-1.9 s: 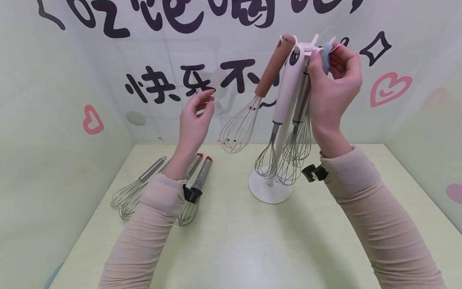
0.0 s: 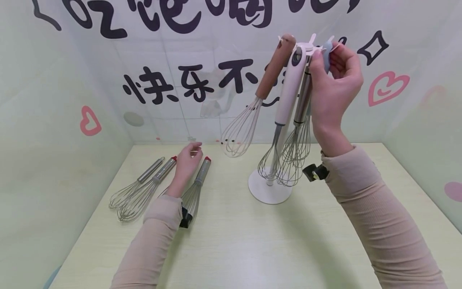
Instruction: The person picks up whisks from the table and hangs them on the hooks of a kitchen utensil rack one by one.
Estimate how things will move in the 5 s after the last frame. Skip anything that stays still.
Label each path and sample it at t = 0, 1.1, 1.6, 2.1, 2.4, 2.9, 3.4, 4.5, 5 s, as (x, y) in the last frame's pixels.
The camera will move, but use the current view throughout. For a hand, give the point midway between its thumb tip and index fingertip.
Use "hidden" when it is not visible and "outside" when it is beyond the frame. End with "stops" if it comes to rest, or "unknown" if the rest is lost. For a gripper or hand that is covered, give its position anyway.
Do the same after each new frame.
steel whisk with red loop cap: (197, 186) (197, 186) (197, 186) (197, 186) (199, 185) (199, 185) (199, 183) (198, 180) (200, 177)
left hand: (195, 147) (196, 161) (196, 166) (196, 168) (196, 170) (196, 171) (195, 170) (196, 165) (199, 163)
right hand: (315, 49) (320, 50) (321, 49) (322, 49) (322, 48) (324, 47) stops

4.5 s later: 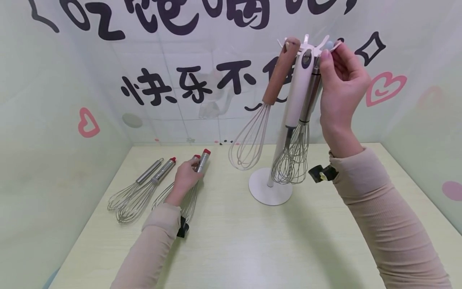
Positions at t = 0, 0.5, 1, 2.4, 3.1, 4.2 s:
steel whisk with red loop cap: (197, 181) (198, 178) (200, 176) (203, 172) stops
left hand: (195, 166) (197, 164) (199, 162) (202, 158) stops
right hand: (321, 47) (321, 46) (322, 47) (326, 44) (311, 47) (314, 48)

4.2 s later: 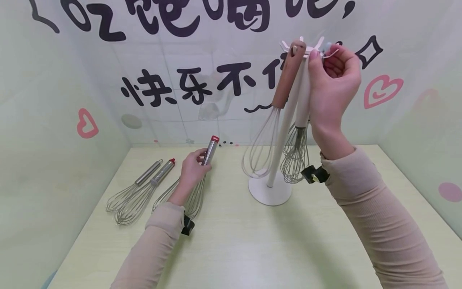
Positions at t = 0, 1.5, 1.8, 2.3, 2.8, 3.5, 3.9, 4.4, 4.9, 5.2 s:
steel whisk with red loop cap: (204, 171) (212, 155) (216, 146) (225, 132) (233, 122) (246, 112) (252, 109) (260, 104) (265, 104) (267, 104)
left hand: (202, 157) (208, 139) (212, 131) (222, 116) (230, 103) (244, 90) (250, 89) (258, 85) (267, 83) (269, 83)
right hand: (314, 51) (324, 50) (326, 51) (328, 53) stops

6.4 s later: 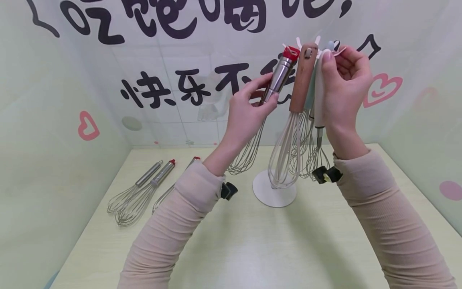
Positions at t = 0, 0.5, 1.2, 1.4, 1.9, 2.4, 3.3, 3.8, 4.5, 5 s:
steel whisk with red loop cap: (264, 107) (270, 108) (277, 107) (279, 107) (280, 107) (285, 108) stops
left hand: (269, 85) (272, 89) (275, 94) (276, 94) (276, 94) (272, 96) (238, 103) (219, 115) (196, 131) (188, 137)

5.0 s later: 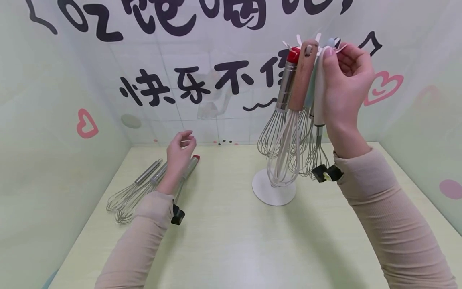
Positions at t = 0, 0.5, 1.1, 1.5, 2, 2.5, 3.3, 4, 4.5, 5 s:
left hand: (187, 135) (183, 142) (181, 150) (179, 154) (180, 160) (179, 164) (180, 169) stops
right hand: (326, 49) (327, 49) (329, 48) (331, 48) (333, 48) (335, 48) (342, 44) (330, 45) (331, 47) (330, 48)

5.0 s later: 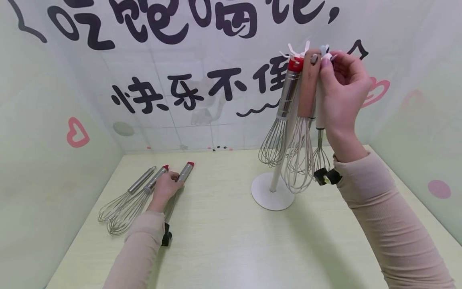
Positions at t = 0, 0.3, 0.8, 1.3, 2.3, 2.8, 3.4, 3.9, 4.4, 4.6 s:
steel whisk with red loop cap: (175, 188) (175, 188) (175, 189) (175, 188) (176, 185) (177, 184) (179, 179) (186, 163) (205, 140) (218, 134)
left hand: (174, 179) (174, 179) (174, 179) (174, 179) (173, 177) (175, 176) (177, 169) (185, 151) (203, 125) (216, 119)
right hand: (319, 56) (319, 56) (318, 56) (310, 59) (319, 59) (320, 61) (323, 61) (325, 62) (328, 60) (332, 58)

